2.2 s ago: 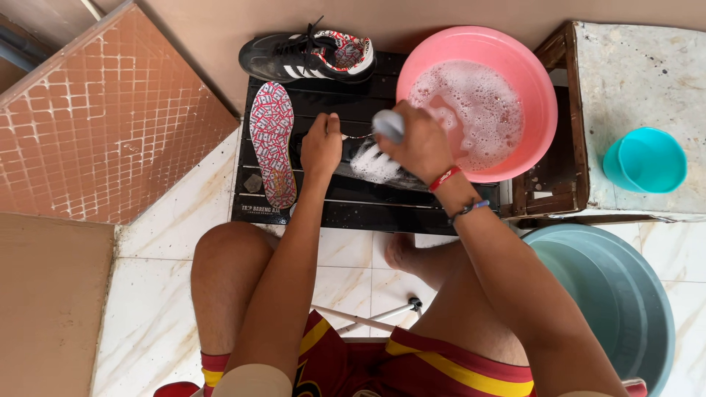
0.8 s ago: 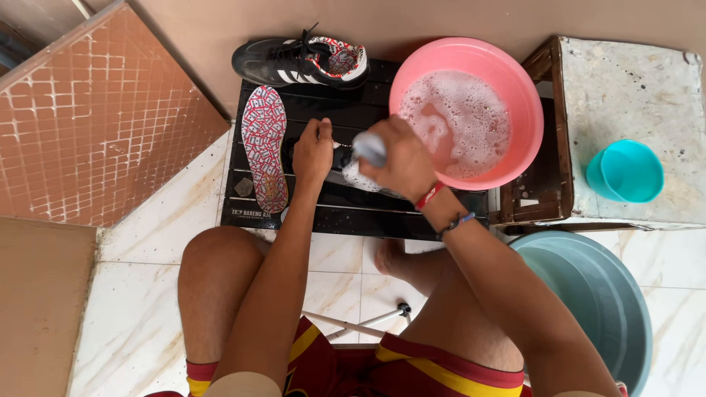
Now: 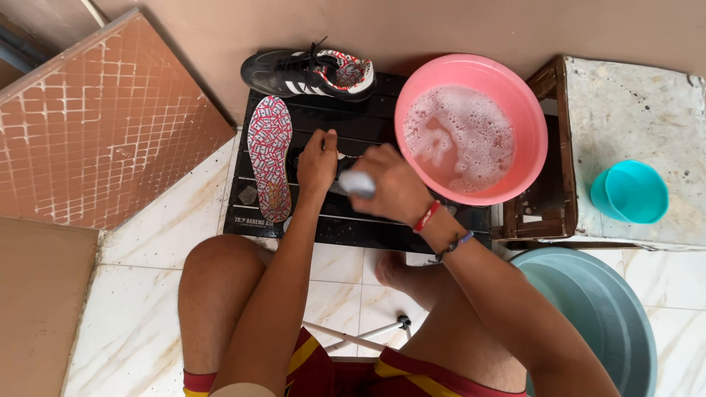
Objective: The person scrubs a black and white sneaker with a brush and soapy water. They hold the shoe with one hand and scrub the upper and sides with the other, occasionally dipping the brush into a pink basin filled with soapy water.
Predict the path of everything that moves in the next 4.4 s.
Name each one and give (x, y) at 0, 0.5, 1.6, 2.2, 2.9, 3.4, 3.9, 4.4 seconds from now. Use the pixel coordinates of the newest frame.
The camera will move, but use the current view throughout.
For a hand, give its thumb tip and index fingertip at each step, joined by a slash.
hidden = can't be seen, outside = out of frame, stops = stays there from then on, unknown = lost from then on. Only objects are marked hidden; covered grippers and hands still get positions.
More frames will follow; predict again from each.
black sneaker with white stripes: (349, 171) (343, 177) (350, 172) (362, 180) (367, 182) (370, 182) (359, 182) (349, 171)
pale gray scrub brush: (357, 183) (355, 178) (361, 187) (369, 152) (383, 153) (390, 151) (382, 179) (363, 187)
left hand: (326, 128)/(332, 145) (325, 126)/(331, 145) (325, 128)/(334, 143) (325, 126)/(334, 143) (325, 127)/(334, 143) (337, 130)/(335, 144) (325, 124)/(332, 145) (322, 130)/(324, 128)
right hand: (352, 195)/(354, 176) (348, 190)/(351, 173) (353, 200)/(358, 180) (360, 171)/(371, 152) (375, 166)/(386, 146) (380, 162)/(393, 144) (371, 192)/(378, 173) (356, 199)/(362, 179)

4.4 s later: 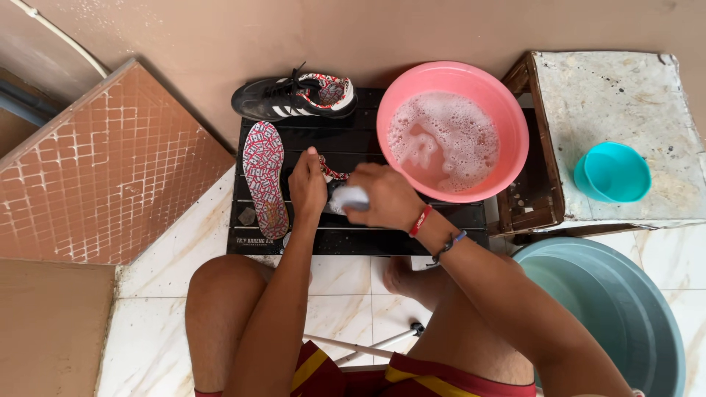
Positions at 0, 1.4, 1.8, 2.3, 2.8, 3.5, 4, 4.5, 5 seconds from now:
black sneaker with white stripes: (340, 185) (359, 200) (359, 199) (347, 197) (372, 200) (360, 199) stops
pale gray scrub brush: (351, 198) (367, 165) (368, 167) (364, 193) (420, 146) (434, 161) (434, 158) (374, 189) (377, 188)
left hand: (310, 150)/(313, 148) (298, 152)/(323, 160) (309, 149)/(316, 150) (318, 149)/(323, 164) (325, 150)/(326, 166) (303, 142)/(319, 153) (307, 143)/(318, 155) (319, 142)/(321, 160) (322, 140)/(323, 159)
right hand: (346, 211)/(349, 192) (356, 179)/(367, 160) (359, 179)/(368, 160) (354, 211)/(354, 180) (407, 147)/(423, 142) (427, 171)/(439, 162) (424, 165)/(439, 158) (364, 197)/(372, 189) (365, 199)/(376, 190)

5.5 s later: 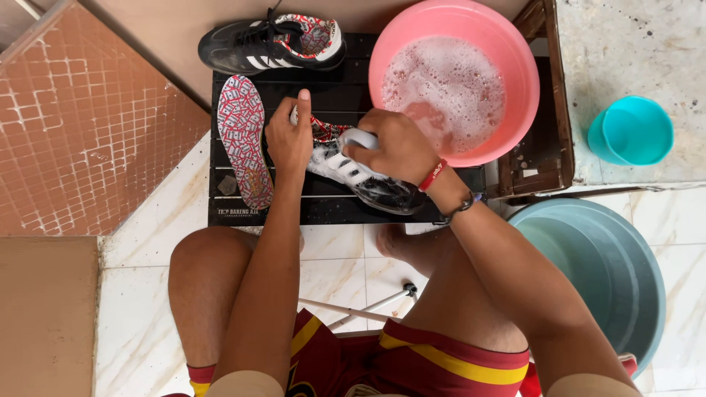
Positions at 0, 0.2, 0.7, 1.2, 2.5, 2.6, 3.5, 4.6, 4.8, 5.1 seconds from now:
black sneaker with white stripes: (349, 165) (351, 164) (347, 162) (346, 161) (351, 152) (354, 151) (362, 149) (360, 153) stops
pale gray scrub brush: (359, 142) (397, 183) (385, 177) (382, 177) (383, 170) (400, 143) (444, 109) (421, 150) (395, 162) (383, 172)
left hand: (300, 92)/(308, 116) (300, 92)/(307, 115) (303, 92)/(307, 118) (302, 91)/(306, 118) (300, 86)/(303, 118) (293, 87)/(299, 117) (350, 121)/(300, 91) (343, 121)/(290, 104) stops
right hand: (347, 148)/(359, 145) (377, 187)/(386, 181) (366, 182)/(372, 172) (361, 180)/(365, 177) (374, 185)/(379, 174) (386, 151)/(397, 148) (430, 123)/(443, 99) (415, 166)/(406, 139) (392, 177)/(379, 151) (382, 188)/(370, 161)

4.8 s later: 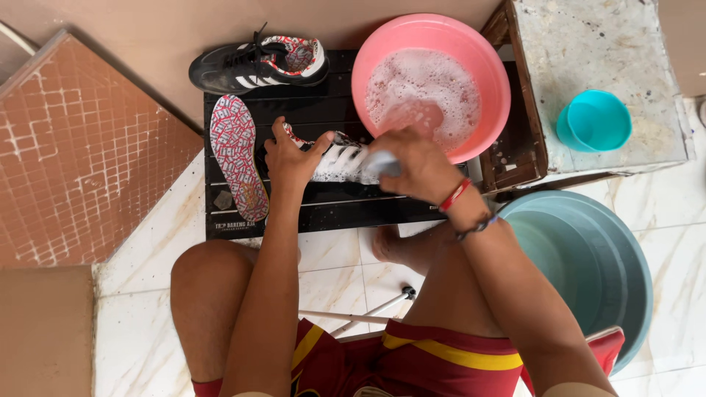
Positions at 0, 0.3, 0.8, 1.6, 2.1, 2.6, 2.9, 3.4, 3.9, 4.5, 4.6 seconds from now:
black sneaker with white stripes: (346, 162) (343, 162) (349, 162) (344, 161) (345, 164) (328, 161) (328, 163) (328, 163) (331, 165) (338, 162) (339, 163)
pale gray scrub brush: (382, 167) (371, 177) (397, 151) (381, 152) (376, 159) (365, 166) (359, 173) (361, 170) (388, 143) stops
left hand: (330, 132)/(279, 121) (331, 133)/(280, 121) (331, 132)/(279, 120) (330, 131)/(279, 120) (330, 140)/(284, 122) (310, 134)/(267, 116) (310, 138)/(271, 120) (311, 142)/(272, 123) (312, 143)/(272, 122) (311, 142)/(299, 129) (310, 144)/(307, 135)
right hand: (380, 181)/(366, 157) (371, 192)/(358, 168) (390, 165)/(382, 141) (375, 167)/(369, 147) (364, 177)/(361, 153) (357, 180)/(356, 155) (350, 187)/(349, 163) (352, 189)/(348, 163) (377, 160)/(378, 135) (373, 164)/(374, 142) (376, 159)/(379, 138)

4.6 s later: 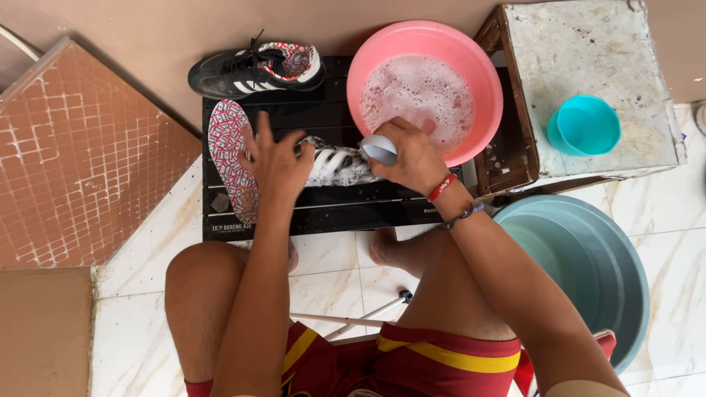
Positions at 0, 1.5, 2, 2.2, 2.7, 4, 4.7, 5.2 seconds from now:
black sneaker with white stripes: (334, 165) (322, 166) (318, 162) (317, 159) stops
pale gray scrub brush: (379, 149) (357, 190) (349, 187) (348, 189) (335, 218) (325, 194) (339, 193) (340, 208)
left hand: (306, 147)/(303, 138) (333, 149)/(324, 136) (316, 141)/(311, 115) (305, 187)/(313, 153) (321, 186)/(336, 156) (323, 171)/(337, 158) (319, 169)/(336, 154) (318, 169)/(335, 153)
right hand: (370, 161)/(373, 141) (354, 212)/(356, 179) (350, 201)/(339, 177) (347, 201)/(335, 176) (336, 230)/(317, 211) (332, 203)/(315, 185) (341, 205)/(321, 184) (342, 218)/(329, 201)

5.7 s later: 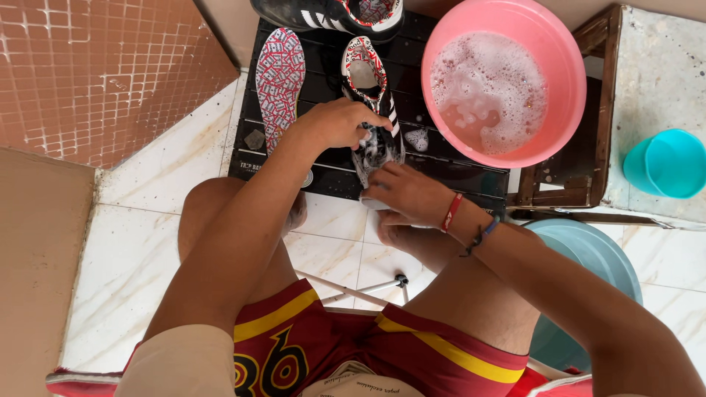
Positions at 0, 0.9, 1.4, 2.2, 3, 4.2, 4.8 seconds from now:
pale gray scrub brush: (375, 198) (383, 177) (392, 157) (372, 187) (376, 176) (363, 178) (366, 153)
left hand: (367, 132)/(389, 121) (367, 130)/(388, 118) (369, 131)/(388, 119) (367, 131)/(389, 119) (368, 131)/(392, 119) (368, 114)/(335, 60) (375, 107)/(343, 65)
right hand: (381, 217)/(367, 197) (377, 186)/(373, 165) (386, 170)/(383, 147) (368, 193)/(367, 176) (368, 181)/(368, 166) (361, 187)/(358, 175) (361, 164)/(360, 146)

